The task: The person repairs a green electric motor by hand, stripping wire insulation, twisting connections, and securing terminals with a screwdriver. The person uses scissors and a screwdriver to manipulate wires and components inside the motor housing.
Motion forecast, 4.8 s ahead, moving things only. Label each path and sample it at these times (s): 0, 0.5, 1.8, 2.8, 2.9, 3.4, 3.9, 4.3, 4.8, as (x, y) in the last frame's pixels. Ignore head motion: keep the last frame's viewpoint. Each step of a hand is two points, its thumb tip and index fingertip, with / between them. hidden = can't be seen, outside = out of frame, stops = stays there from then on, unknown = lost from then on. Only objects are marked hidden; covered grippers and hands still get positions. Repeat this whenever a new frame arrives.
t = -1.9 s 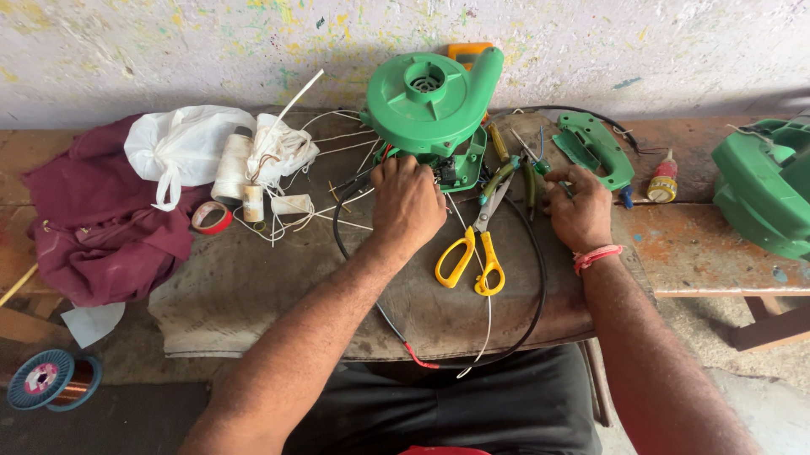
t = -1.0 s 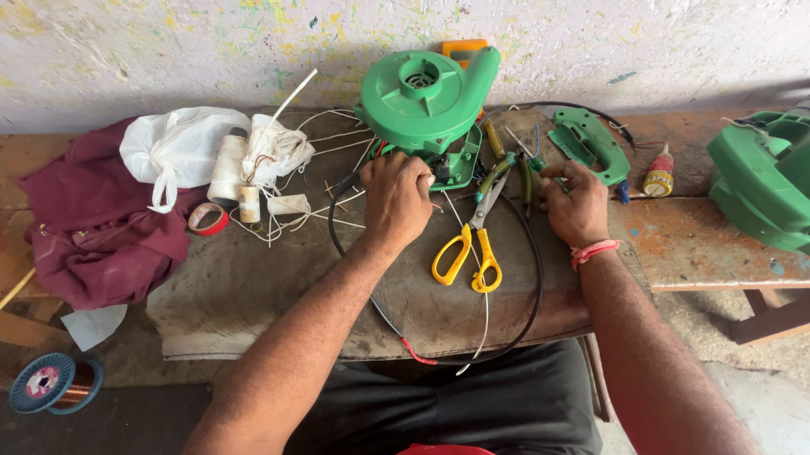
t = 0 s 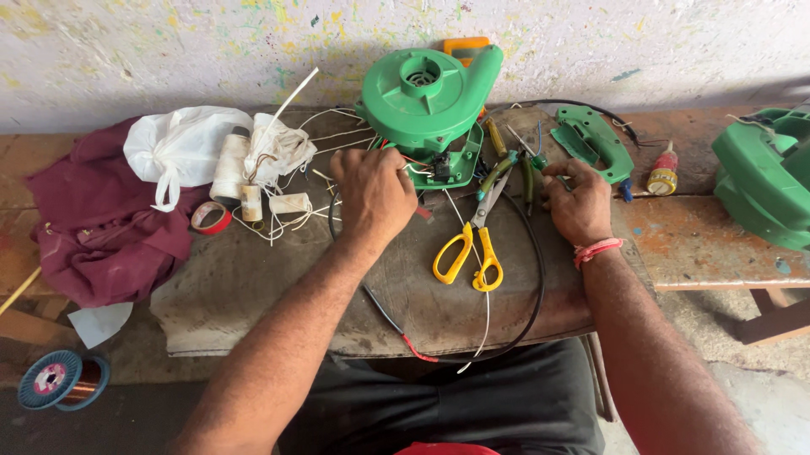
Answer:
white cloth tape strip: (416, 167) (419, 168) hidden hidden (436, 166) (427, 191) (425, 210) (423, 224) (430, 208)
left hand: (401, 174)/(400, 167) (419, 173)/(408, 157) (431, 173)/(423, 157) (424, 171)/(421, 168) (433, 166)/(425, 156) (421, 191)/(416, 189) (443, 175)/(436, 165) (424, 172)/(424, 167) (423, 216)/(424, 198)
right hand: (548, 178)/(545, 172) (549, 178)/(545, 172) (457, 195)/(461, 150) (455, 195)/(446, 152) stops

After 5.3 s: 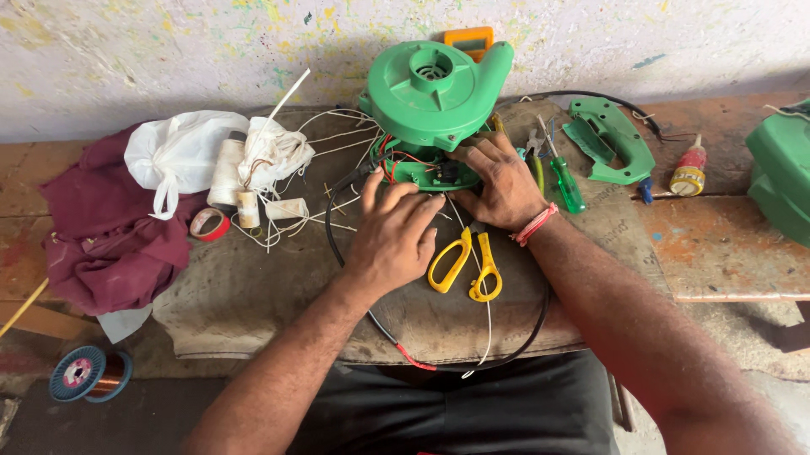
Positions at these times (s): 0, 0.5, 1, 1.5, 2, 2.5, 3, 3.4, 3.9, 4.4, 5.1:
yellow-handled scissors: (472, 244) (472, 244) (472, 244) (472, 244) (472, 244) (472, 244) (472, 244) (472, 244) (471, 240) (502, 243) (568, 229)
green blower motor: (434, 100) (437, 98) (436, 102) (435, 100) (433, 99) (433, 98) (427, 100) (410, 103) stops
white cloth tape strip: (443, 212) (366, 176) hidden hidden hidden hidden hidden hidden hidden hidden hidden
red motor lead wire: (424, 214) (424, 214) (424, 214) (397, 190) (437, 167) (435, 167) (417, 168) (409, 177) (398, 182) (379, 178) (391, 181)
left hand: (431, 231)/(437, 201) (331, 161)/(333, 154) (266, 172)/(264, 136) (422, 233)/(427, 212) (431, 176)/(424, 171) (429, 182)/(428, 166) (425, 177)/(425, 166) (429, 180)/(426, 168) (431, 185)/(428, 173) (430, 185)/(423, 188) (431, 184)/(429, 171)
right hand: (455, 194)/(449, 153) (457, 195)/(449, 152) (454, 199)/(451, 156) (457, 197)/(451, 155) (456, 200)/(451, 155) (455, 198)/(453, 153) (453, 198)/(451, 151) (468, 160)/(484, 145) (449, 258)/(489, 218) (500, 248)/(511, 235) (554, 237)/(574, 231)

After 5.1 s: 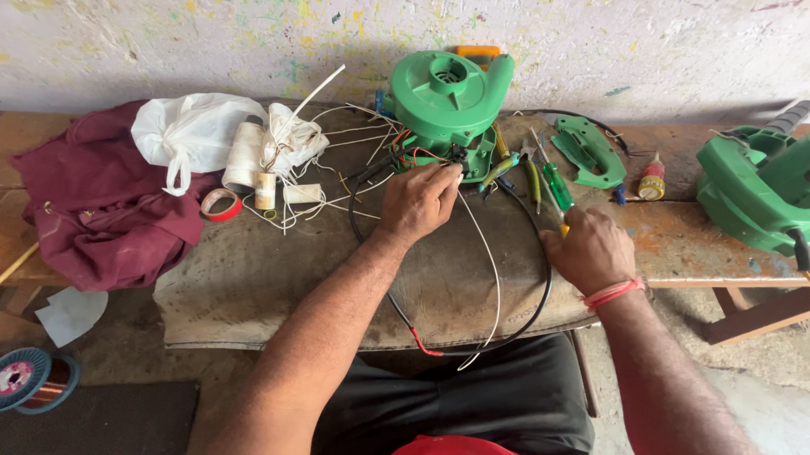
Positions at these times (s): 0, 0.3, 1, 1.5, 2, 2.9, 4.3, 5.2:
yellow-handled scissors: (563, 227) (558, 234) (561, 209) (499, 212) (491, 216) (490, 217) (565, 201) (551, 199)
left hand: (457, 178)/(457, 166) (448, 172)/(447, 157) (441, 168)/(443, 159) (437, 162)/(436, 155) (444, 171)/(447, 164) (442, 169)/(445, 165) (448, 169)/(449, 163) (446, 184)/(454, 172)
right hand: (553, 233)/(568, 229) (554, 254)/(565, 242) (562, 251)/(572, 207) (517, 258)/(518, 199) (495, 268)/(499, 203) (495, 264)/(497, 203) (540, 221)/(569, 203) (466, 188)/(468, 175)

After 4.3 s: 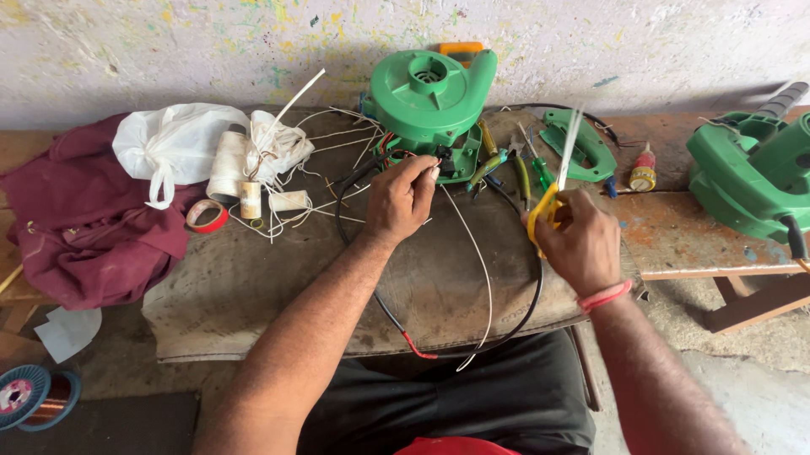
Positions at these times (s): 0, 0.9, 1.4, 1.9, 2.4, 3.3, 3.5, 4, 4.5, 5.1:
red motor lead wire: (437, 161) (440, 171) (442, 169) (443, 168) (439, 165) (446, 168) stops
left hand: (432, 168)/(433, 162) (432, 183)/(438, 171) (432, 185)/(438, 174) (435, 177)/(438, 166) (433, 174)/(433, 165) (441, 172)/(440, 166) (441, 173)/(440, 169) (441, 174)/(440, 171) (443, 175)/(442, 169) (435, 173)/(438, 163)
right hand: (529, 217)/(557, 198) (451, 186)/(453, 174) (458, 203)/(467, 199) (457, 188)/(456, 160) (449, 167)/(447, 158) (457, 159)/(473, 173) (465, 165)/(478, 158) (462, 171)/(457, 164) (461, 162)/(466, 155) (509, 110)/(515, 112)

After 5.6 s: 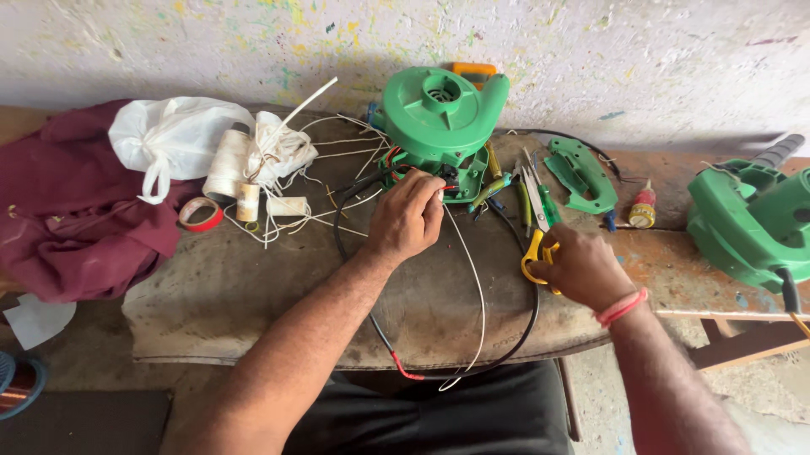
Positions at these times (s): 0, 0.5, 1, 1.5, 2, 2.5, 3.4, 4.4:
yellow-handled scissors: (540, 235) (522, 236) (474, 254) (462, 250) (463, 245) (467, 247) (544, 248) (539, 279)
red motor lead wire: (449, 187) (439, 180) (423, 178) (428, 181) (430, 182) (431, 183) (445, 187) hidden
left hand: (438, 193)/(440, 183) (431, 184)/(432, 178) (420, 180)/(422, 173) (429, 186)/(430, 184) (428, 186)/(427, 185) (429, 184)/(430, 184) (442, 194)/(441, 188) (436, 209)/(436, 206)
right hand: (530, 263)/(548, 244) (529, 275)/(535, 223) (481, 306)/(490, 235) (471, 291)/(474, 227) (471, 283)/(479, 224) (478, 278)/(481, 224) (538, 265)/(550, 264) (455, 218)/(462, 207)

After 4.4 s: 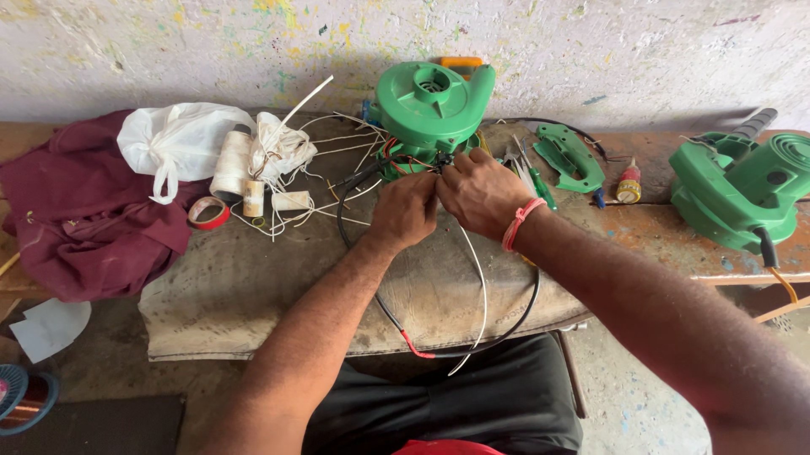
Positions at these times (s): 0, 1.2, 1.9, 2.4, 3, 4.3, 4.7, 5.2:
left hand: (435, 194)/(435, 191) (441, 182)/(442, 172) (441, 181)/(441, 172) (443, 183)/(441, 176) stops
right hand: (453, 201)/(459, 189) (458, 198)/(466, 169) (457, 172)/(467, 180) (482, 156)/(468, 194) (461, 183)/(450, 173) (460, 182)/(477, 146) (457, 177)/(457, 169) (462, 180)/(471, 167)

